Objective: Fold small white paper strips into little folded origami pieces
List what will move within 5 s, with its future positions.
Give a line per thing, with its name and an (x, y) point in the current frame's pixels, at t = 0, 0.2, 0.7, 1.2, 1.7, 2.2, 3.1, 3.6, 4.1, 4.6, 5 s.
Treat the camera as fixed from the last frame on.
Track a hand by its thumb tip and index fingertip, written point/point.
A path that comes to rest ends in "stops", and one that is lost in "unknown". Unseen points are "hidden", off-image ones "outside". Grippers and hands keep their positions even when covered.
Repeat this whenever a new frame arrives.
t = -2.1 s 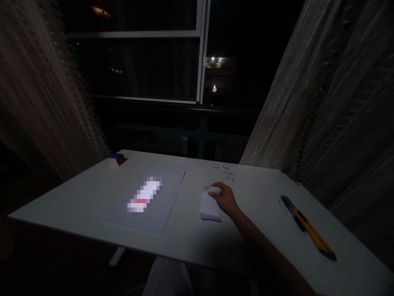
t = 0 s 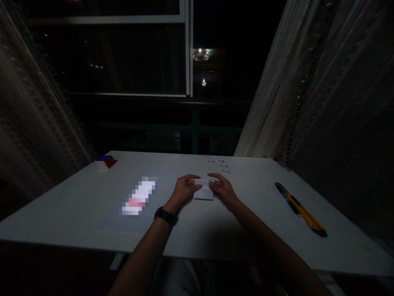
left hand: (203, 186)/(200, 179) (204, 186)/(201, 180) (202, 182)/(201, 184) (194, 176)/(193, 175) (199, 179)/(199, 179) (205, 184)/(202, 184) (146, 182)/(147, 176) (144, 185)/(147, 178) (142, 190)/(146, 183) (154, 187)/(143, 183) (152, 192)/(141, 188)
right hand: (210, 185)/(208, 178) (207, 186)/(210, 187) (207, 186)/(208, 188) (209, 185)/(207, 178) (209, 186)/(206, 178) (208, 185)/(210, 183) stops

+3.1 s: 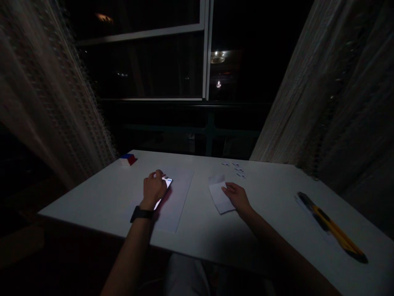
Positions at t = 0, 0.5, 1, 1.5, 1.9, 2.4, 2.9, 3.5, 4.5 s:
small white paper strip: (220, 194) (221, 195) (221, 195) (221, 194) (221, 193) (221, 192) (224, 193) (229, 197) (227, 205)
left hand: (162, 180)/(163, 174) (160, 183)/(162, 177) (158, 187)/(161, 180) (168, 185)/(159, 180) (167, 190)/(157, 186) (176, 183)/(165, 179) (217, 179)/(216, 182) (216, 188)/(218, 183) (219, 188)/(218, 188)
right hand: (221, 188)/(222, 187) (222, 188)/(222, 187) (222, 188)/(222, 187) (222, 188)/(222, 187) (222, 188)/(222, 187) (223, 187)/(223, 186) (225, 188)/(226, 184) (229, 191)/(225, 184) (221, 193)/(224, 198)

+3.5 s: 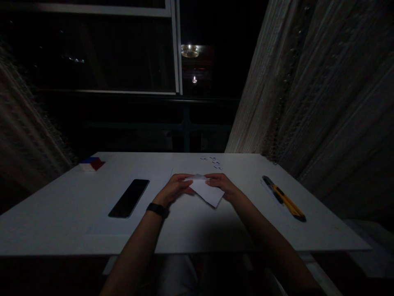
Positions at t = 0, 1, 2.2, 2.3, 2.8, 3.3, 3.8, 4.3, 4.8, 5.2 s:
small white paper strip: (207, 190) (205, 198) (200, 191) (200, 193) (201, 199) (196, 188) (197, 185) (197, 193) stops
left hand: (194, 183)/(196, 178) (197, 183)/(197, 183) (200, 184)/(197, 187) (200, 185)/(197, 188) (203, 190)/(197, 195) (197, 179)/(196, 182) (198, 183)/(197, 180) (198, 189)/(199, 189) (198, 189)/(201, 184) (196, 188)/(200, 184)
right hand: (207, 184)/(203, 178) (199, 187)/(203, 191) (205, 177)/(210, 176) (206, 176)/(210, 175) (205, 177)/(207, 169) (197, 191)/(200, 169) (205, 178)/(206, 168) (208, 184)/(207, 187) (208, 190)/(202, 184) (213, 189)/(207, 186)

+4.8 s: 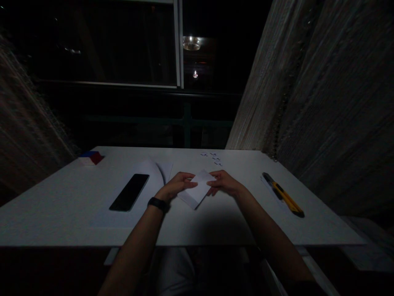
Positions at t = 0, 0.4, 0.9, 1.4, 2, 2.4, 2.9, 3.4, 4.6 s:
small white paper strip: (197, 189) (195, 190) (199, 161) (189, 161) (208, 165) (208, 164) (210, 164) (210, 164) (195, 163)
left hand: (198, 184)/(201, 179) (196, 183)/(200, 179) (189, 165)/(198, 169) (191, 168)/(192, 175) (202, 176)/(199, 173) (197, 173)/(201, 168) (199, 174)/(201, 165) (199, 175)/(201, 167) (194, 168)/(193, 171)
right hand: (208, 185)/(202, 179) (213, 184)/(207, 181) (212, 169)/(209, 163) (200, 178)/(197, 171) (205, 171)/(208, 174) (207, 170)/(207, 171) (207, 170)/(209, 170) (208, 170)/(209, 168) (197, 180)/(197, 183)

